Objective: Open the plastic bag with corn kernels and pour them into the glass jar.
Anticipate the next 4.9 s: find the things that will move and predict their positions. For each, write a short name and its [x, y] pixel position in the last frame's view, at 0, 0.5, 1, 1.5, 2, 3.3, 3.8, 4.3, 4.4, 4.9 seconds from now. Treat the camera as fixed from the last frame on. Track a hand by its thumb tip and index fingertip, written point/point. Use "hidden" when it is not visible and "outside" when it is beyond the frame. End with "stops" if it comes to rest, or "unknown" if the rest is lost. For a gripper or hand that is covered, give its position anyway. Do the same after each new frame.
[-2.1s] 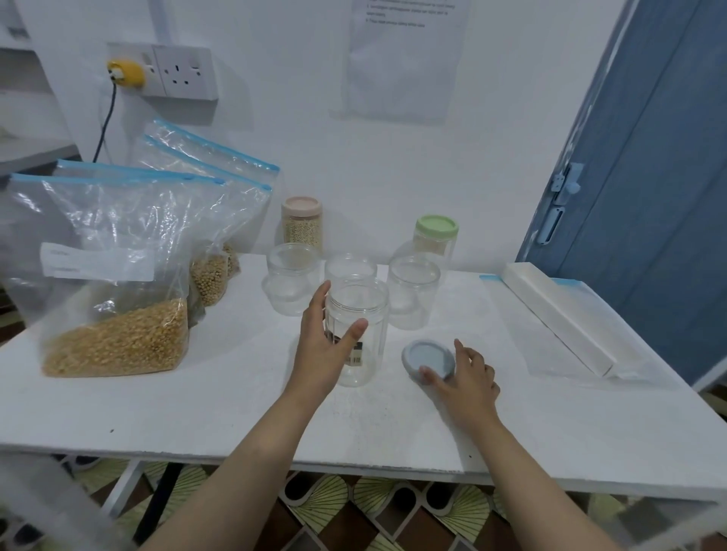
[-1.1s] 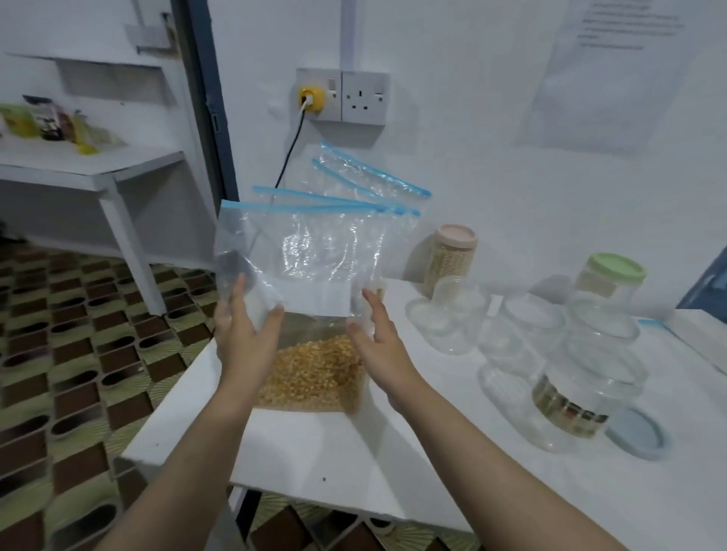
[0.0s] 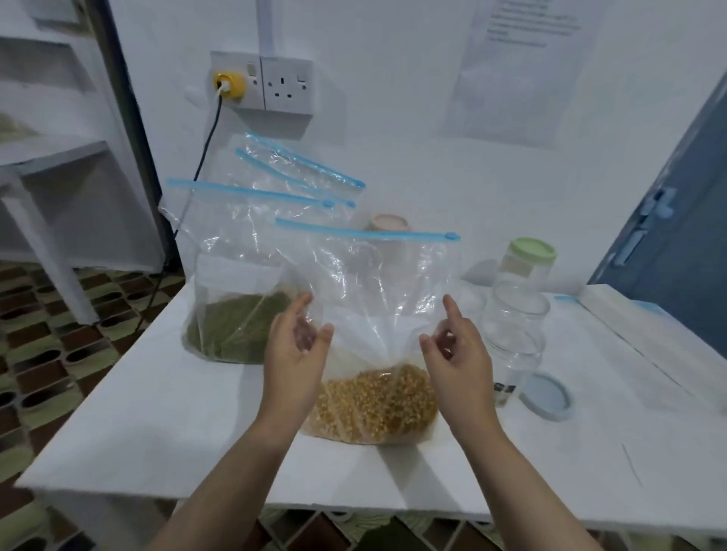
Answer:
clear zip bag of corn kernels: [369, 339] [386, 351] [393, 350] [400, 351] [389, 344] [398, 330] [358, 309] [350, 314] [351, 312] [347, 318]
left hand: [330, 322]/[315, 291] [331, 346]/[328, 307] [416, 262]/[420, 233] [477, 239]/[475, 234] [333, 226]/[338, 222] [376, 329]/[344, 287] [361, 280]/[323, 218] [343, 290]/[316, 231] [332, 286]/[311, 234] [289, 314]/[273, 275]
right hand: [426, 335]/[447, 291] [439, 311]/[464, 264] [455, 252]/[459, 217] [484, 251]/[486, 237] [509, 265]/[510, 250] [429, 256]/[420, 230] [437, 266]/[430, 228] [391, 260]/[392, 222] [398, 254]/[406, 214] [408, 276]/[425, 231]

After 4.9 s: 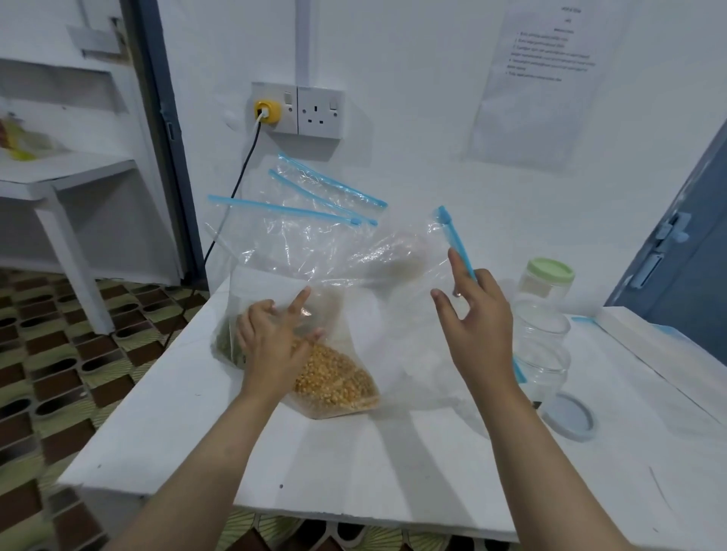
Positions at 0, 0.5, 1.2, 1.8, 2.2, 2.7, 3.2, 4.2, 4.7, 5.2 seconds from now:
clear zip bag of corn kernels: [375, 329] [374, 333] [375, 338] [384, 315] [409, 258] [452, 234] [468, 218] [481, 221] [490, 223] [487, 228]
left hand: [320, 324]/[305, 287] [293, 326]/[251, 296] [289, 334]/[248, 302] [307, 294]/[282, 261] [330, 207]/[302, 173] [376, 157]/[351, 120] [394, 131]/[369, 91] [412, 124]/[391, 79] [421, 112]/[403, 67] [428, 117]/[410, 70]
right hand: [437, 289]/[454, 247] [441, 293]/[461, 252] [445, 302]/[466, 264] [459, 276]/[481, 237] [512, 231]/[533, 184] [559, 234]/[582, 193] [574, 230]/[605, 186] [571, 262]/[616, 214] [578, 267]/[625, 220] [575, 275]/[619, 230]

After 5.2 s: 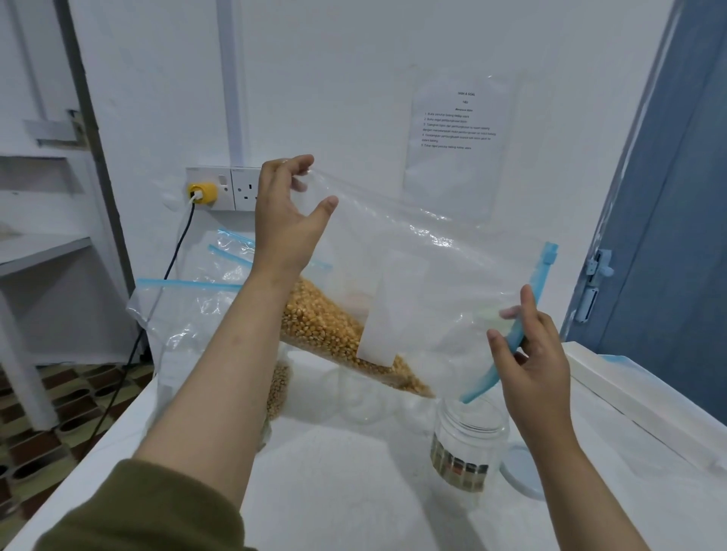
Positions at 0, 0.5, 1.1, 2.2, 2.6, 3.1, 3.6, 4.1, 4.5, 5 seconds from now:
clear zip bag of corn kernels: [400, 295] [403, 296] [407, 293] [420, 286] [421, 288] stops
left hand: [334, 198]/[311, 159] [339, 200]/[316, 161] [346, 192]/[326, 154] [357, 173]/[337, 132] [363, 174]/[344, 131] [366, 169]/[348, 127] [370, 176]/[352, 132] [372, 176]/[356, 133] stops
right hand: [493, 331]/[523, 285] [487, 335]/[525, 290] [493, 336]/[529, 291] [503, 335]/[545, 287] [502, 339]/[544, 292] [503, 337]/[536, 290] [498, 338]/[529, 293] [499, 340]/[530, 293] [501, 341]/[534, 294] [501, 342]/[535, 296]

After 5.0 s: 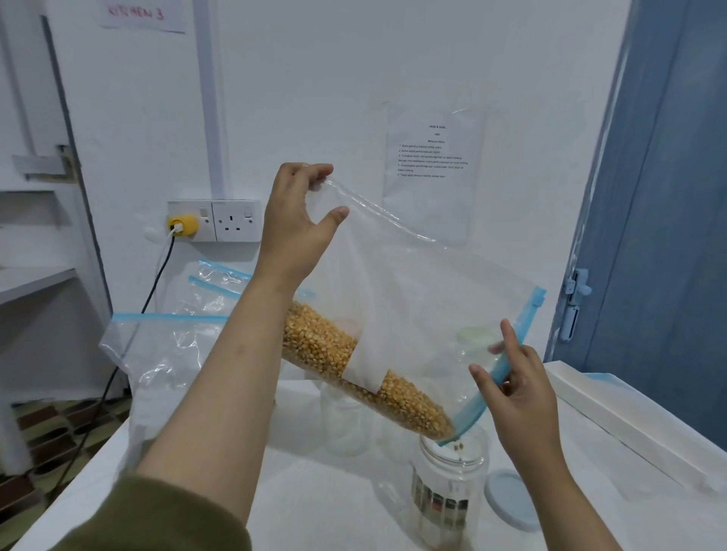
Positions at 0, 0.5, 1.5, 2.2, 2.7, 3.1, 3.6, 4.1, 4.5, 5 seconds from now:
left hand: [344, 209]/[329, 169] [348, 208]/[333, 168] [352, 207]/[338, 169] [353, 209]/[339, 170] [353, 210]/[341, 173] stops
right hand: [475, 367]/[505, 321] [476, 370]/[507, 323] [478, 375]/[507, 328] [479, 377]/[506, 329] [477, 378]/[506, 330] stops

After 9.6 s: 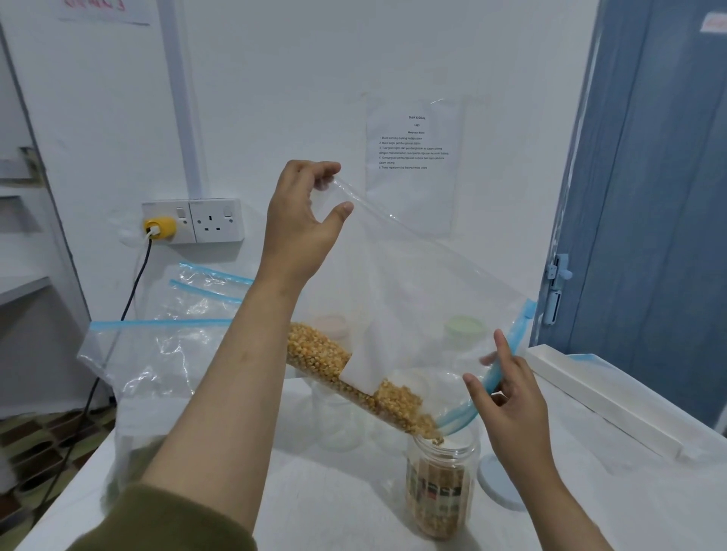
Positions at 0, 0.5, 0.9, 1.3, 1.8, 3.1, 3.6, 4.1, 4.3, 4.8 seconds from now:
left hand: [347, 204]/[336, 169] [348, 204]/[338, 168] [347, 202]/[337, 166] [348, 201]/[336, 165] [349, 204]/[337, 168] [350, 200]/[340, 166] [354, 204]/[342, 168] [356, 208]/[344, 172] [359, 209]/[347, 173] [362, 209]/[351, 176]
right hand: [470, 378]/[496, 331] [471, 379]/[496, 332] [470, 378]/[497, 330] [471, 379]/[496, 332] [470, 380]/[494, 333] [470, 379]/[495, 332] [470, 374]/[485, 342] [448, 328]/[441, 297] [425, 288]/[414, 259] [397, 267]/[382, 235]

